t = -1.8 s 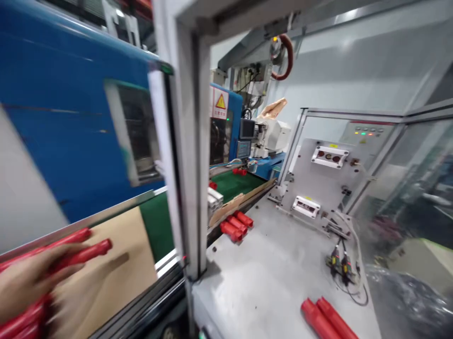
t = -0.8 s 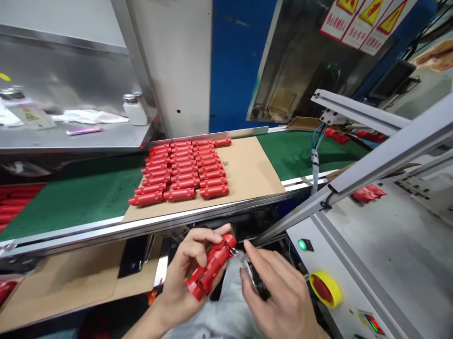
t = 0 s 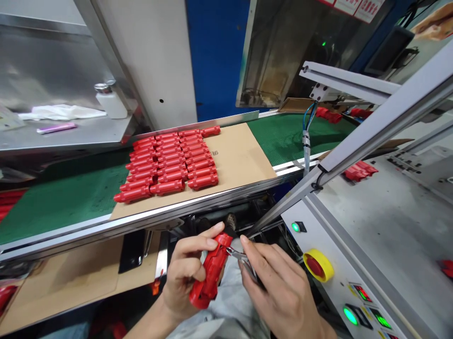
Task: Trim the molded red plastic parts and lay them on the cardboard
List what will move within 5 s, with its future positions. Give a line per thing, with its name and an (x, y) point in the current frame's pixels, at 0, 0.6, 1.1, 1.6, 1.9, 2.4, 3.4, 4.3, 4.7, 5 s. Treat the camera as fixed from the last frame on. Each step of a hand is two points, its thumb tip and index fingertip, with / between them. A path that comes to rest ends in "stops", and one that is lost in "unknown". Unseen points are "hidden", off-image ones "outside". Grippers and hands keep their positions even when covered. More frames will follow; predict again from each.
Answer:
red molded plastic part: (211, 271) (209, 274) (212, 274) (219, 271) (221, 280) (219, 286) (215, 277) (216, 283) (210, 267) (209, 263)
small metal cutters: (245, 263) (243, 262) (248, 264) (270, 272) (261, 272) (261, 276) (277, 255) (252, 269) (276, 245) (257, 265)
left hand: (216, 263)/(204, 281) (223, 264)/(201, 278) (224, 266)/(204, 268) (230, 267)/(213, 268) (231, 275)/(215, 276) (230, 281)/(214, 286) (226, 274)/(211, 274) (224, 279)/(213, 281) (219, 263)/(210, 262) (223, 270)/(224, 258)
right hand: (249, 263)/(242, 237) (250, 264)/(241, 241) (251, 267)/(244, 250) (270, 271)/(267, 248) (271, 274)/(259, 251) (267, 279)/(259, 254) (270, 259)/(266, 235) (260, 272)/(250, 253) (264, 259)/(256, 243) (254, 277)/(246, 251)

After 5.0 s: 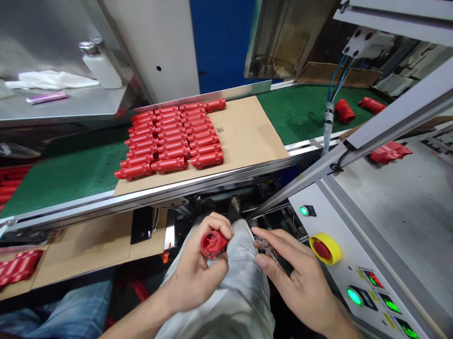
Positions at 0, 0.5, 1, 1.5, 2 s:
red molded plastic part: (214, 243) (232, 256) (232, 261) stops
small metal cutters: (265, 248) (251, 241) (257, 254) (259, 256) (259, 258)
left hand: (228, 250)/(230, 239) (234, 259)/(248, 225) (235, 258)/(248, 224) (233, 266)/(253, 231) (233, 268)/(253, 231)
right hand: (262, 258)/(253, 233) (236, 253)/(232, 248) (241, 256)/(234, 257) (263, 251)/(252, 230) (259, 254)/(248, 231)

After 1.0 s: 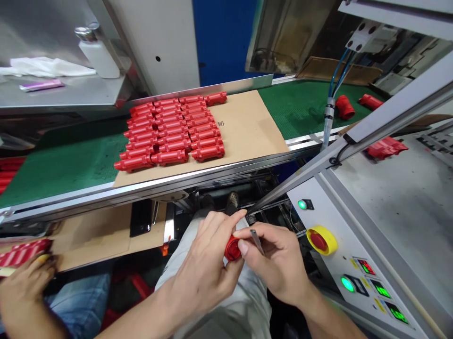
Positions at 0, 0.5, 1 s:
left hand: (236, 247)/(249, 214) (234, 254)/(253, 220) (234, 256)/(253, 221)
right hand: (241, 244)/(235, 245) (263, 240)/(253, 219) (259, 242)/(249, 220)

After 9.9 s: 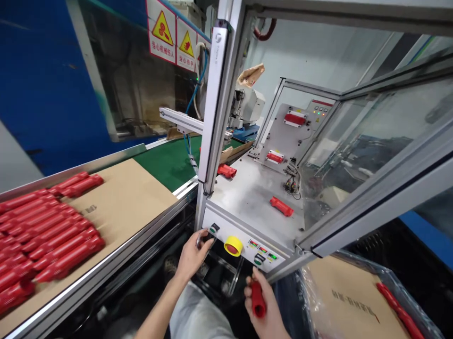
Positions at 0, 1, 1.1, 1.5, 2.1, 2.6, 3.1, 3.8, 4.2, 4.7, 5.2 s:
red molded plastic part: (242, 246) (198, 304) (178, 299) (157, 288) (162, 296) (133, 335) outside outside outside outside outside
small metal cutters: (199, 242) (180, 314) (157, 326) (161, 308) (167, 328) (189, 298) (172, 313) (173, 320) (176, 318) (176, 318) (173, 324)
left hand: (211, 239)/(208, 232) (204, 321)/(199, 304) (182, 311)/(180, 301) (166, 294)/(165, 289) (173, 299)/(169, 293) (152, 320)/(131, 328) (154, 334)/outside (156, 336)/outside (158, 335)/outside (157, 336)/outside (158, 337)/outside

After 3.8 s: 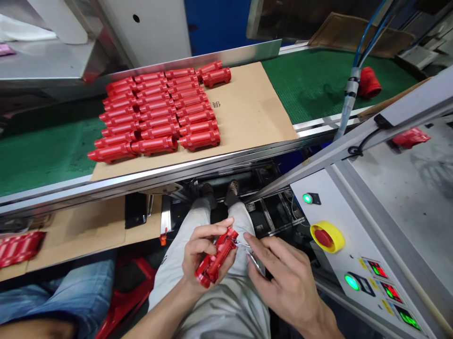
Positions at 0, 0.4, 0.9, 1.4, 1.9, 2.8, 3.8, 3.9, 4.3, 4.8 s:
red molded plastic part: (217, 257) (218, 256) (218, 257) (217, 260) (217, 256) (223, 261) stops
small metal cutters: (251, 255) (254, 256) (254, 256) (249, 257) (248, 253) (261, 253) (262, 256) (263, 255) (261, 255) (272, 256)
left hand: (232, 248)/(215, 253) (233, 249)/(216, 252) (233, 248)/(216, 252) (233, 249)/(216, 256) (234, 250)/(216, 251) (238, 256)/(223, 256) (238, 260)/(226, 257) stops
right hand: (256, 255)/(244, 237) (256, 255)/(245, 236) (257, 256)/(246, 236) (251, 257)/(243, 237) (251, 254)/(243, 238) (266, 256)/(257, 234) (267, 255)/(254, 237) (269, 254)/(255, 238) (269, 252)/(256, 239) (269, 254)/(262, 238)

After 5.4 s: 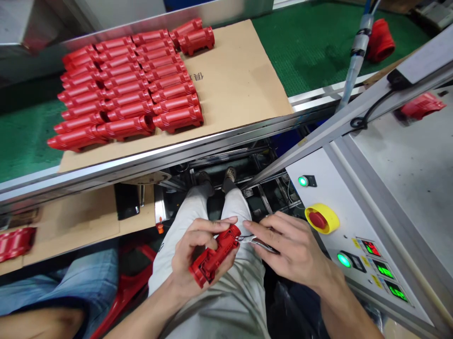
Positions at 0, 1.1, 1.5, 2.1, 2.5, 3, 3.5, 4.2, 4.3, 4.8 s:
red molded plastic part: (215, 255) (81, 209) (54, 221) (120, 216) (148, 206) (169, 206) (168, 218) (177, 225) (174, 230) (173, 233)
small metal cutters: (254, 241) hidden hidden (208, 220) (221, 214) (225, 219) (233, 213) (217, 215) (220, 217) (209, 210)
left hand: (231, 250)/(217, 248) (98, 223)/(88, 193) (109, 213)/(48, 187) (139, 221)/(119, 204) (170, 206)/(158, 188) (159, 208)/(175, 186) (175, 223)/(173, 203) (185, 228)/(180, 215) (188, 224)/(172, 221) (190, 217)/(176, 191)

